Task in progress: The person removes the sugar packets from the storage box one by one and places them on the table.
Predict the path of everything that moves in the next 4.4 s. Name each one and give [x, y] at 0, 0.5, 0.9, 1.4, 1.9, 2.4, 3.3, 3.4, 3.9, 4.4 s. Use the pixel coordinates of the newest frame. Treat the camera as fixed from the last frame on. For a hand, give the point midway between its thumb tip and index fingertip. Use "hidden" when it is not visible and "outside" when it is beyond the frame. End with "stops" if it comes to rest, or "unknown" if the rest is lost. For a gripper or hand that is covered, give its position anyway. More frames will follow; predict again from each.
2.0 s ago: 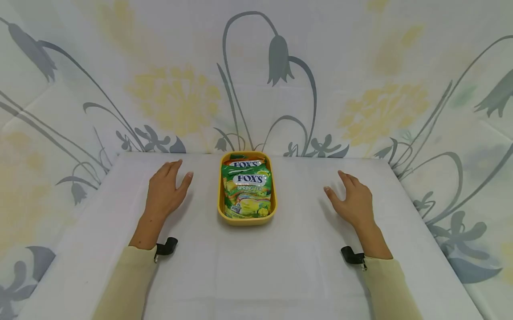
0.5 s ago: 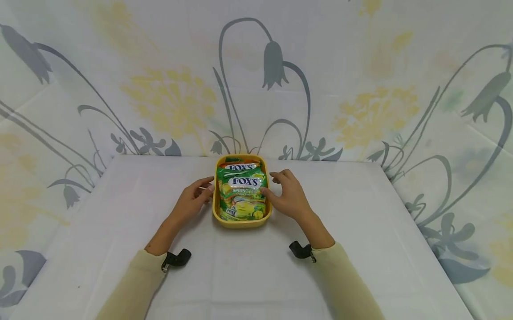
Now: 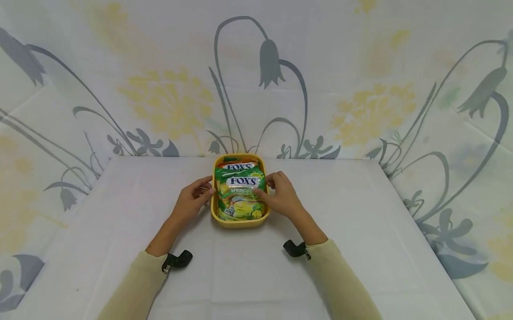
green Fox's candy packet: [241, 196] [240, 196] [239, 197] [239, 197] [239, 191] [243, 186] [273, 166] [275, 166] [285, 164] [294, 166]
right hand: [262, 187] [257, 192] [250, 195] [249, 195] [252, 191] [259, 183] [286, 167] [289, 166] [299, 163] [309, 164]

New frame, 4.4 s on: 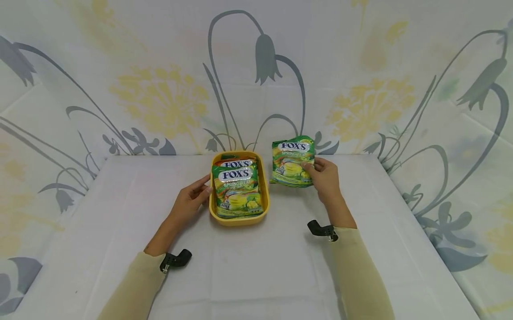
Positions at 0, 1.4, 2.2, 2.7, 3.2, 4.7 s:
green Fox's candy packet: [292, 163] [289, 173] stops
right hand: [307, 160] [304, 169] [304, 169] [305, 168] [303, 165] [259, 175]

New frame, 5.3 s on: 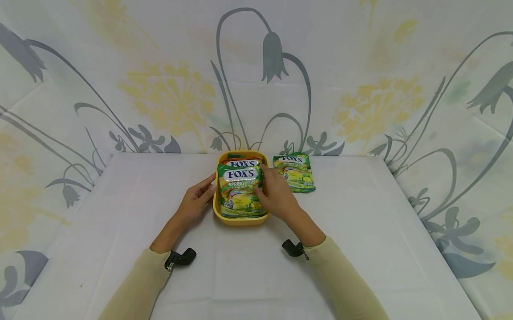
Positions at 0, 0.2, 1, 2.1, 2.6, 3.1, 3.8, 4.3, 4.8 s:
green Fox's candy packet: [242, 191] [241, 191] [240, 191] [240, 188] [242, 184] [254, 174] [278, 162] [296, 156] [313, 154]
right hand: [260, 176] [260, 177] [254, 183] [254, 185] [257, 180] [271, 171] [294, 159] [312, 153] [330, 151]

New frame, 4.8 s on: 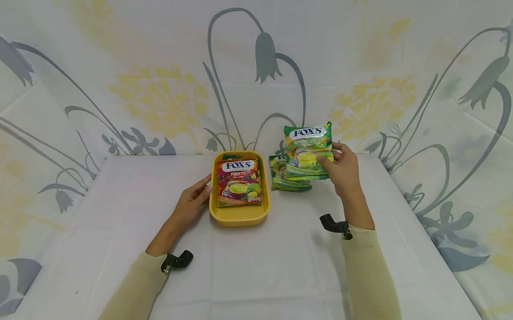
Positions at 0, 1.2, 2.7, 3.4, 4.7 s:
green Fox's candy packet: [309, 153] [327, 162] [331, 171] stops
right hand: [325, 150] [344, 158] [346, 167] [344, 168] [307, 156]

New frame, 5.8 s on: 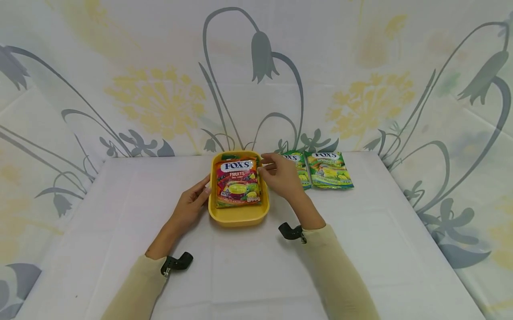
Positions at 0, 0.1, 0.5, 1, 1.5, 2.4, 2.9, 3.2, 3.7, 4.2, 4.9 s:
red Fox's Fruits candy packet: [238, 183] [238, 183] [238, 183] [237, 183] [237, 184] [236, 183] [235, 182] [237, 178] [241, 176] [247, 180] [263, 187]
right hand: [262, 163] [259, 164] [251, 165] [250, 165] [252, 166] [244, 172] [247, 173] [250, 170] [253, 168] [260, 169] [275, 173]

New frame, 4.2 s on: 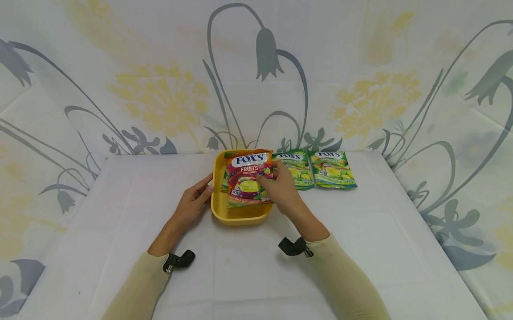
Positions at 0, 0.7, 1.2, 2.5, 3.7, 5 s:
red Fox's Fruits candy packet: [250, 179] [266, 186] [278, 190] [299, 207] [300, 215] [299, 218]
right hand: [263, 168] [279, 172] [292, 176] [309, 192] [314, 208] [301, 189]

